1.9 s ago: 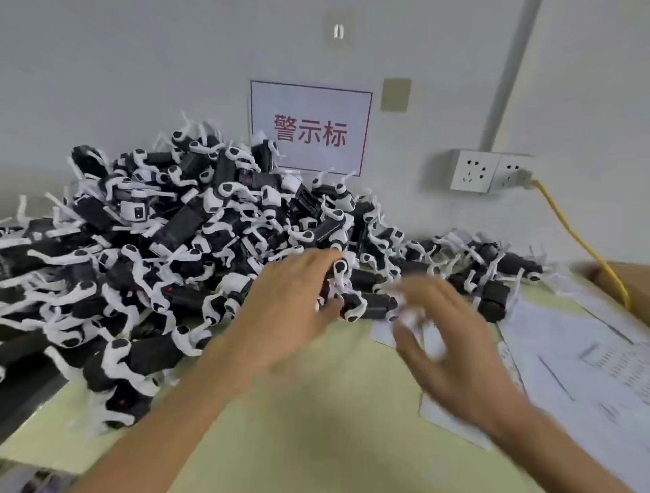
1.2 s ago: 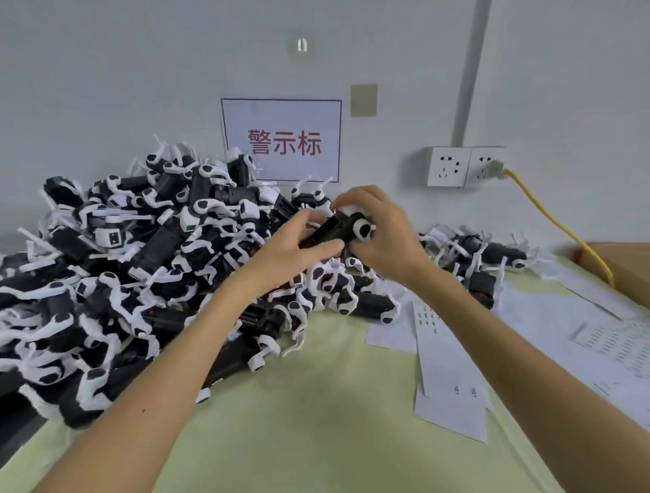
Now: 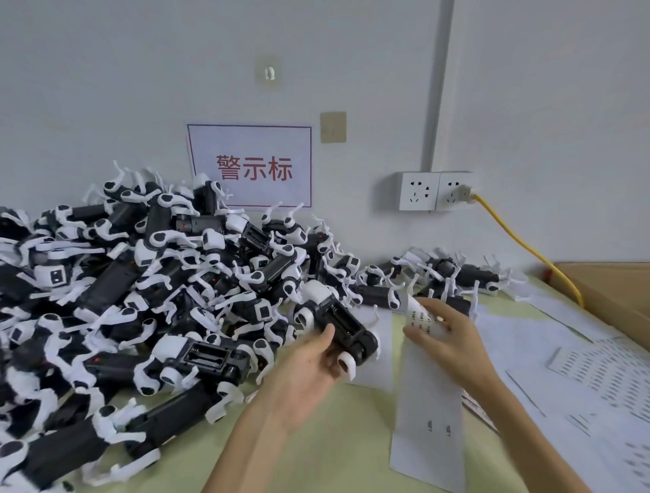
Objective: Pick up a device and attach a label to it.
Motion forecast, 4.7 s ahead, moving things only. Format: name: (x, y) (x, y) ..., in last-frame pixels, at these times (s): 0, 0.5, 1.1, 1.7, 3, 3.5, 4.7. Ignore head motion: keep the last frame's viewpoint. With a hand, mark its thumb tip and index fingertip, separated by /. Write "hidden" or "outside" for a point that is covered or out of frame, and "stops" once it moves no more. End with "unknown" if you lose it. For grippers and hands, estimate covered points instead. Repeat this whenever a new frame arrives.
black and white robot dog toy: (340, 325) (320, 341) (326, 339) (327, 334) (321, 333) (327, 333) (322, 338)
white label sheet: (429, 376) (377, 386) (378, 404) (372, 410) stops
left hand: (330, 326)/(347, 325) (362, 348)/(352, 334) (369, 357)/(358, 338) (371, 361)/(363, 343) (353, 336)/(353, 325) (345, 340)/(338, 356) (354, 339)/(349, 333)
right hand: (405, 327)/(408, 301) (378, 332)/(383, 302) (360, 337)/(358, 323) (374, 339)/(367, 343) (379, 334)/(370, 304) (367, 349)/(351, 322) (354, 343)/(354, 348)

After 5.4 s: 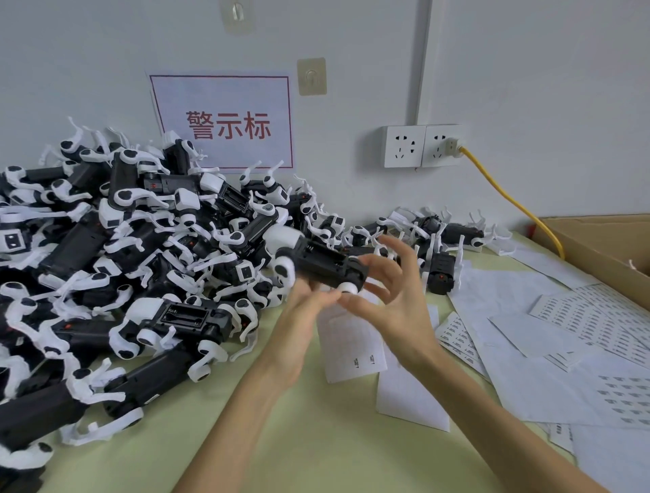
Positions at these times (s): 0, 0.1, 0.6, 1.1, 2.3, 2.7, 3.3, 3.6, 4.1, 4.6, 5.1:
black and white robot dog toy: (320, 262) (339, 250) (361, 304) (326, 287) (341, 289) (340, 289) (351, 296) (346, 294) (346, 293) (350, 322) (619, 200)
left hand: (334, 290)/(340, 267) (356, 293)/(355, 250) (346, 293)/(369, 292) (322, 277)/(344, 274) (350, 288)/(350, 274) (348, 291)/(349, 276) (354, 282)/(365, 265) (341, 280)/(366, 275) (342, 279)/(368, 279) (347, 287)/(364, 311) (293, 279)/(307, 283)
right hand: (340, 300)/(373, 240) (364, 276)/(387, 229) (386, 271)/(373, 234) (380, 271)/(379, 275) (358, 272)/(356, 285) (357, 273)/(357, 283) (359, 277)/(354, 281) (358, 274)/(356, 277) (358, 272)/(362, 281) (374, 302)/(350, 278) (618, 223)/(583, 211)

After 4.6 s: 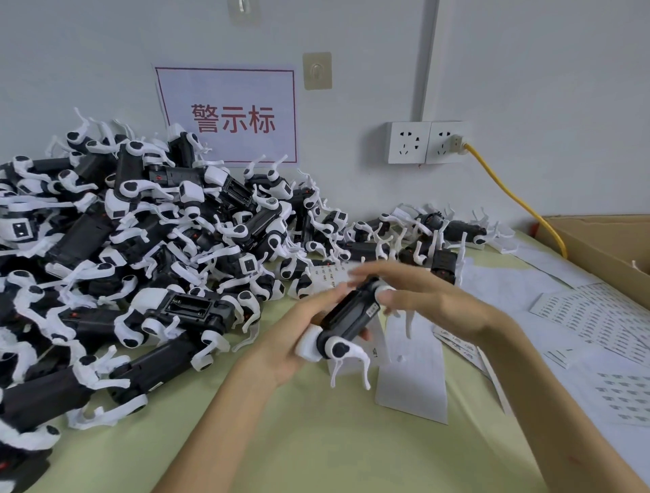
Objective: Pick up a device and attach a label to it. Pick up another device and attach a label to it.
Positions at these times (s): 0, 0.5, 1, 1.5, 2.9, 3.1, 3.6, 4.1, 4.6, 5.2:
black and white robot dog toy: (350, 315) (623, 199) hidden hidden hidden hidden hidden hidden hidden hidden
black and white robot dog toy: hidden hidden hidden hidden (332, 247) (357, 241) (349, 286) (323, 280) (318, 268) (347, 281)
black and white robot dog toy: (444, 264) (444, 264) (442, 265) (449, 250) (464, 261) stops
left hand: (349, 280)/(365, 305) (295, 272)/(309, 277) (300, 277)/(309, 279) (298, 284)/(310, 284) (307, 321)/(321, 311) (334, 316)/(342, 307) (346, 288)/(361, 287) (319, 272)/(338, 275) (301, 262)/(330, 258) (336, 281)/(343, 277)
right hand: (375, 296)/(352, 272) (621, 222)/(587, 209) (425, 281)/(440, 259) (469, 251)/(469, 252) (339, 219)/(349, 239) (382, 204)/(364, 221) (373, 263)/(367, 290) (350, 276)/(339, 271) (337, 279)/(333, 254) (345, 275)/(347, 258)

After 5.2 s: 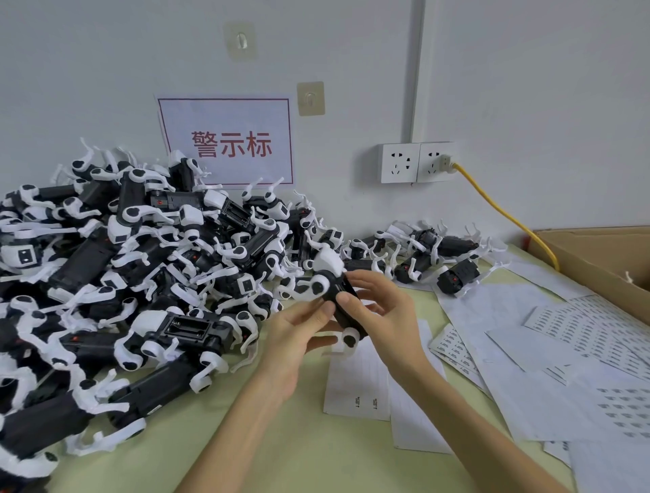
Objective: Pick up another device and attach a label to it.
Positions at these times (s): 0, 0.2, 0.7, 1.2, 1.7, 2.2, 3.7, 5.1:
black and white robot dog toy: (342, 300) (350, 296) (320, 285) (284, 288) (279, 295) (282, 292) (287, 289) (279, 286)
white label sheet: (357, 371) (357, 371) (357, 371) (367, 360) (360, 332) (349, 350) (334, 364) (365, 370)
left hand: (332, 300)/(339, 295) (337, 304)/(338, 293) (323, 288)/(341, 294) (288, 281)/(314, 289) (311, 301)/(306, 292) (326, 315)/(318, 296) (326, 320)/(325, 304) (309, 290)/(317, 277)
right hand: (341, 294)/(342, 277) (355, 285)/(351, 282) (349, 297)/(343, 283) (363, 330)/(367, 297) (357, 298)/(359, 263) (344, 305)/(341, 286) (347, 299)/(343, 303) (340, 296)/(344, 293)

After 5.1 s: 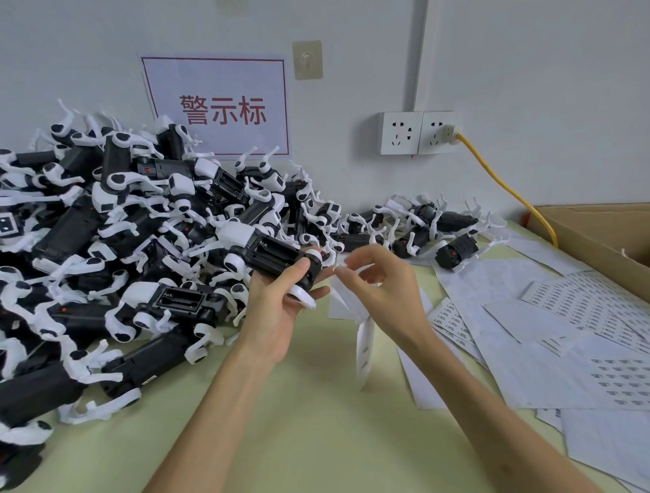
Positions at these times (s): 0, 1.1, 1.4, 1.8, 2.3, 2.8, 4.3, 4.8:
black and white robot dog toy: (274, 257) (302, 264) (343, 238) (345, 280) (322, 281) (331, 281) (338, 283) (332, 288)
white label sheet: (363, 341) (336, 349) stops
left hand: (305, 260)/(314, 249) (283, 250)/(335, 254) (347, 299)/(358, 287) (332, 264)/(348, 272) (312, 260)/(336, 271) (324, 271)/(341, 268) (332, 272)/(349, 264) (344, 268)/(351, 277)
right hand: (337, 268)/(342, 265) (313, 294)/(342, 243) (367, 243)/(391, 220) (366, 247)/(366, 231) (368, 251)/(366, 256) (345, 266)/(344, 274) (341, 262)/(350, 275) (339, 272)/(345, 281)

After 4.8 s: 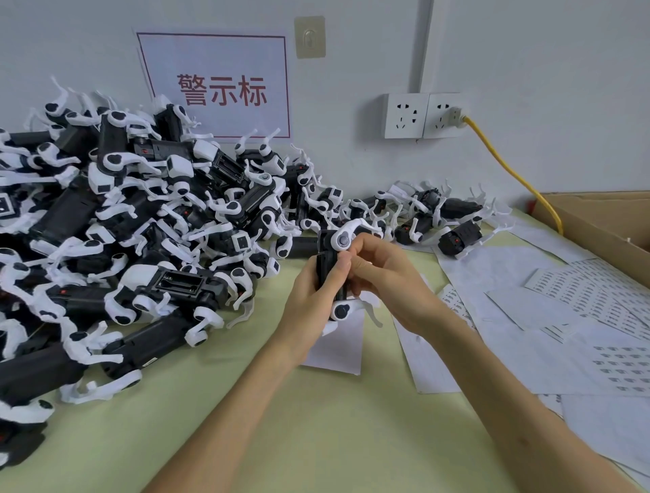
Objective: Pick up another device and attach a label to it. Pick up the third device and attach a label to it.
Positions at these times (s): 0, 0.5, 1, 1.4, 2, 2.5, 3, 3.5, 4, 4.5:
black and white robot dog toy: (333, 272) (330, 275) (327, 280) (349, 302) (641, 226) hidden hidden hidden hidden hidden
black and white robot dog toy: (255, 197) (255, 197) (255, 197) (255, 197) (255, 197) (255, 197) (256, 203) (337, 196) (337, 237) (344, 255)
left hand: (345, 252)/(353, 261) (339, 249)/(350, 266) (331, 257)/(349, 270) (359, 266)/(390, 311) (288, 259)/(303, 265) (285, 273)/(293, 274) (288, 273)/(295, 274) (278, 241)/(285, 250) (330, 249)/(339, 247) (318, 243)/(324, 263)
right hand: (341, 256)/(346, 265) (342, 256)/(353, 267) (359, 243)/(370, 255) (372, 281)/(351, 264) (525, 224)/(509, 210) (295, 229)/(293, 187) (264, 223)/(244, 193) (340, 183)/(341, 180) (358, 231)/(338, 245) (337, 269)/(338, 240)

